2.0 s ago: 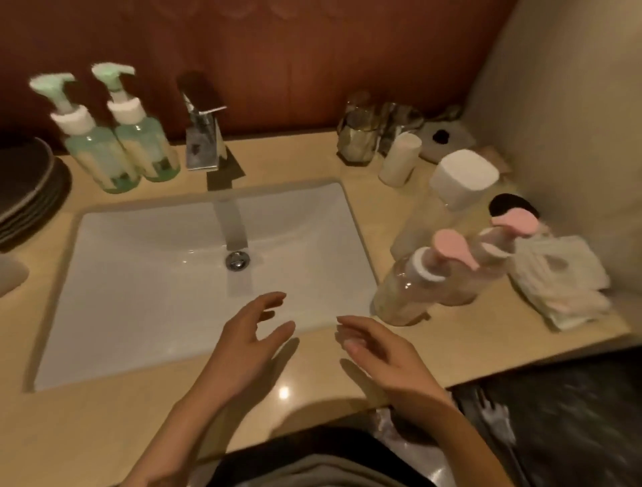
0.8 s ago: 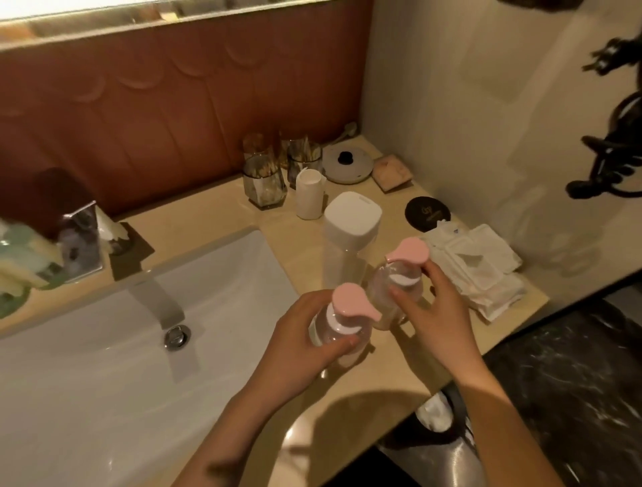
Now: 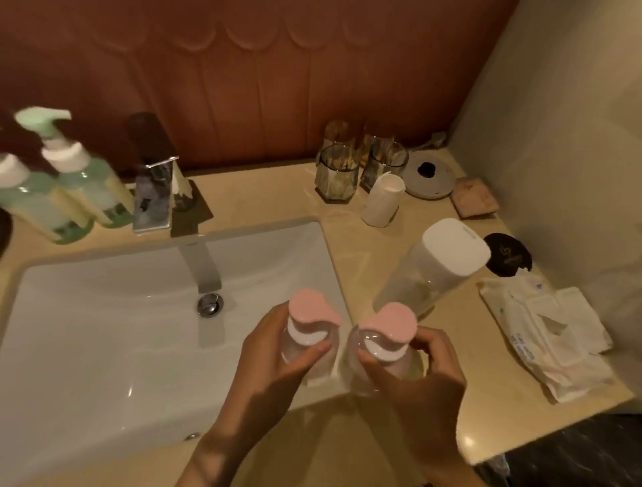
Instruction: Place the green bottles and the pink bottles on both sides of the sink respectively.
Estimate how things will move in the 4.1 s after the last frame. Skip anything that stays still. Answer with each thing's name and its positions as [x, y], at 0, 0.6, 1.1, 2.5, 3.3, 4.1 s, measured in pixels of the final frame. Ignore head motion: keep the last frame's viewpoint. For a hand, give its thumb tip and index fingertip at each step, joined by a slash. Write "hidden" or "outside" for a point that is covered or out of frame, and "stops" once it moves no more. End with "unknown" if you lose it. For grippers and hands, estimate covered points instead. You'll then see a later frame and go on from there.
pink pump bottle: [309, 339] [251, 180] [243, 155] [235, 166] stops
pink pump bottle: [381, 353] [297, 179] [282, 152] [279, 157] stops
tall clear bottle with white cap: [429, 271] [429, 271] [429, 271] [419, 252] [357, 171] [356, 177]
left hand: [336, 341]/[326, 306] [261, 162]/[250, 146] [265, 149]/[217, 123] [429, 280]/[402, 228] [365, 199]/[348, 159] [440, 363]/[440, 349]
right hand: [361, 348]/[395, 327] [283, 165]/[306, 146] [270, 149]/[301, 120] [380, 290]/[412, 253] [340, 224]/[371, 179] [446, 357]/[457, 332]

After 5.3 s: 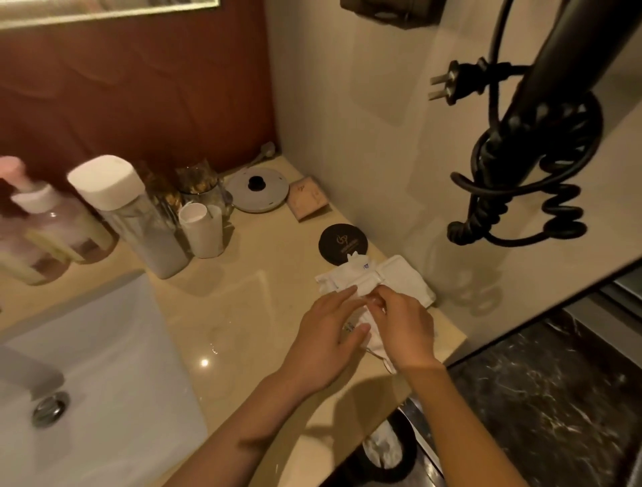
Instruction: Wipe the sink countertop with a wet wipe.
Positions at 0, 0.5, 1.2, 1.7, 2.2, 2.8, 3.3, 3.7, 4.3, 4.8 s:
white wet wipe: [369, 299] [377, 293] [375, 279] [279, 389] [255, 415] [276, 363] [269, 333] [229, 340] [226, 302] [281, 414]
left hand: [369, 322]/[370, 296] [370, 332]/[361, 291] [358, 306]/[368, 292] [281, 395]/[274, 373] [198, 417]/[218, 432] [147, 447]/[173, 435] [149, 447]/[170, 431] [130, 465]/[152, 446] [161, 437]/[177, 418] [161, 441]/[187, 434]
right hand: [371, 292]/[368, 291] [376, 289]/[372, 290] [407, 278]/[399, 275] [305, 377]/[284, 385] [272, 384]/[263, 387] [277, 398]/[273, 363] [294, 366]/[263, 337] [251, 368]/[221, 350] [234, 322]/[211, 300] [313, 435]/[254, 424]

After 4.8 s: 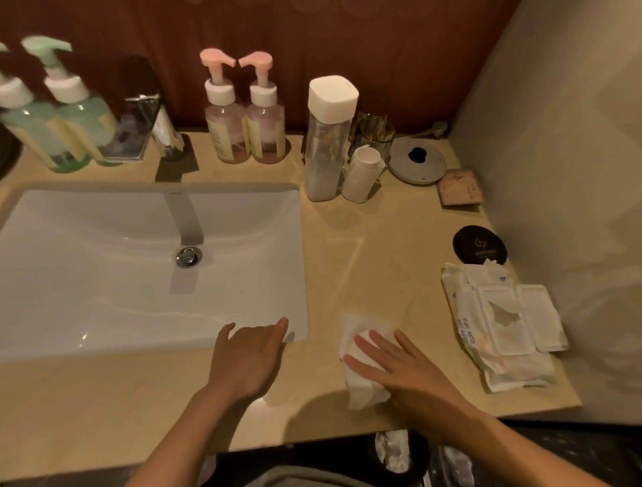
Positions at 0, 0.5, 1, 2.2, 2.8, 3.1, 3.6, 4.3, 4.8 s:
white wet wipe: [365, 359] [336, 222] [354, 287] [396, 356] [315, 370] [425, 402] [285, 383] [269, 374] [296, 428]
left hand: [279, 321]/[286, 329] [273, 320]/[287, 316] [273, 322]/[286, 315] [278, 320]/[287, 329] [276, 331]/[288, 334] [279, 330]/[281, 338] [202, 385]/[190, 355] [62, 463]/[42, 470] [2, 472]/outside
right hand: [381, 393]/[343, 352] [329, 240]/[324, 216] [359, 308]/[342, 276] [401, 396]/[387, 347] [308, 411]/[314, 372] [423, 435]/[411, 384] [284, 415]/[259, 375] [266, 397]/[250, 361] [315, 459]/[277, 430]

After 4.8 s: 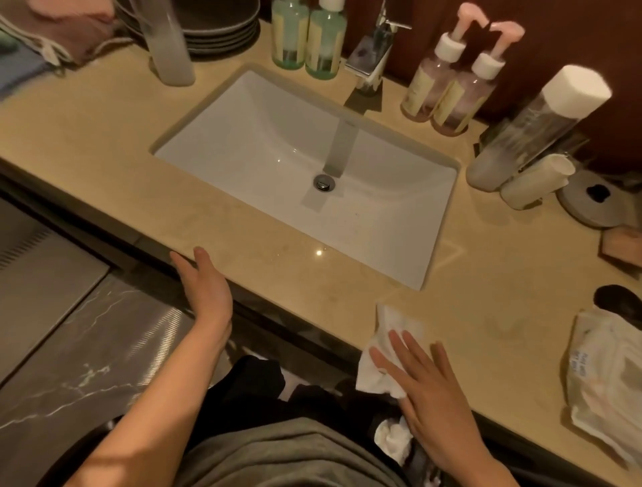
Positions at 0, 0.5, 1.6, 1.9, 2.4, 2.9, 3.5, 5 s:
white wet wipe: [388, 351] [284, 273] [243, 255] [349, 325] [219, 244] [289, 310] [203, 257] [245, 242]
left hand: [194, 250]/[169, 254] [185, 249]/[167, 249] [154, 231]/[147, 239] [150, 233]/[147, 239] [117, 241]/[146, 240] [132, 256]/[165, 251] [138, 278]/[171, 267] [42, 189]/[42, 191]
right hand: [394, 383]/[372, 344] [287, 297]/[275, 271] [245, 282]/[236, 259] [351, 346]/[335, 318] [227, 272]/[213, 246] [304, 335]/[279, 307] [224, 281]/[203, 255] [236, 270]/[247, 236]

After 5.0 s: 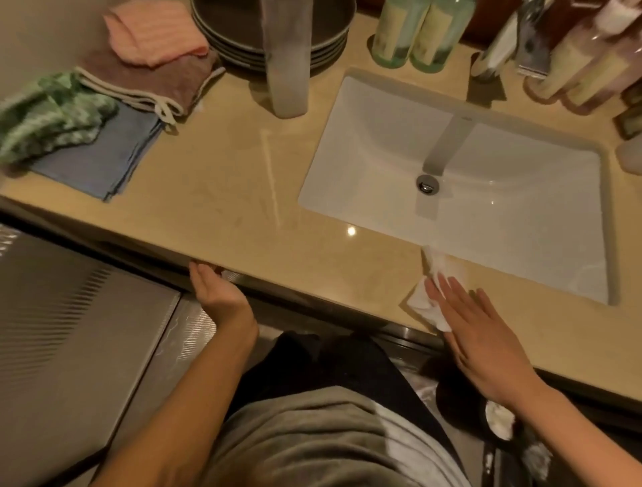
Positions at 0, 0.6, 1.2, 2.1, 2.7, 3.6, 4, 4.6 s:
white wet wipe: [436, 291] [312, 276] [310, 279] [325, 198] [230, 250] [194, 226] [263, 171] [241, 202]
left hand: [202, 269]/[190, 266] [187, 278]/[193, 267] [197, 300]/[204, 287] [151, 275]/[171, 265] [127, 267]/[149, 260] [86, 230]/[122, 226] [106, 226]/[130, 212] [44, 176]/[39, 186]
right hand: [442, 325]/[431, 282] [341, 315]/[309, 272] [343, 295]/[305, 276] [331, 224]/[327, 190] [223, 279]/[236, 248] [189, 245]/[207, 231] [260, 197]/[266, 173] [232, 225]/[244, 209]

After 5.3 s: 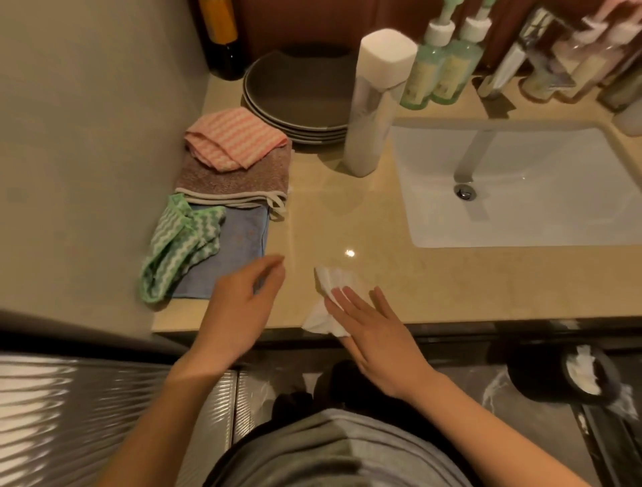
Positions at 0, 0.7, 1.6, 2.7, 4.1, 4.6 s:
white wet wipe: [332, 301] [284, 269] [350, 298] [345, 282] [344, 207] [291, 223]
left hand: [282, 265]/[285, 252] [269, 247]/[267, 225] [269, 250]/[266, 226] [270, 254]/[262, 227] [266, 228]/[259, 222] [270, 233]/[255, 221]
right hand: [341, 334]/[331, 307] [284, 302]/[280, 264] [347, 333]/[346, 297] [359, 316]/[344, 287] [353, 220]/[335, 209] [295, 242]/[282, 225]

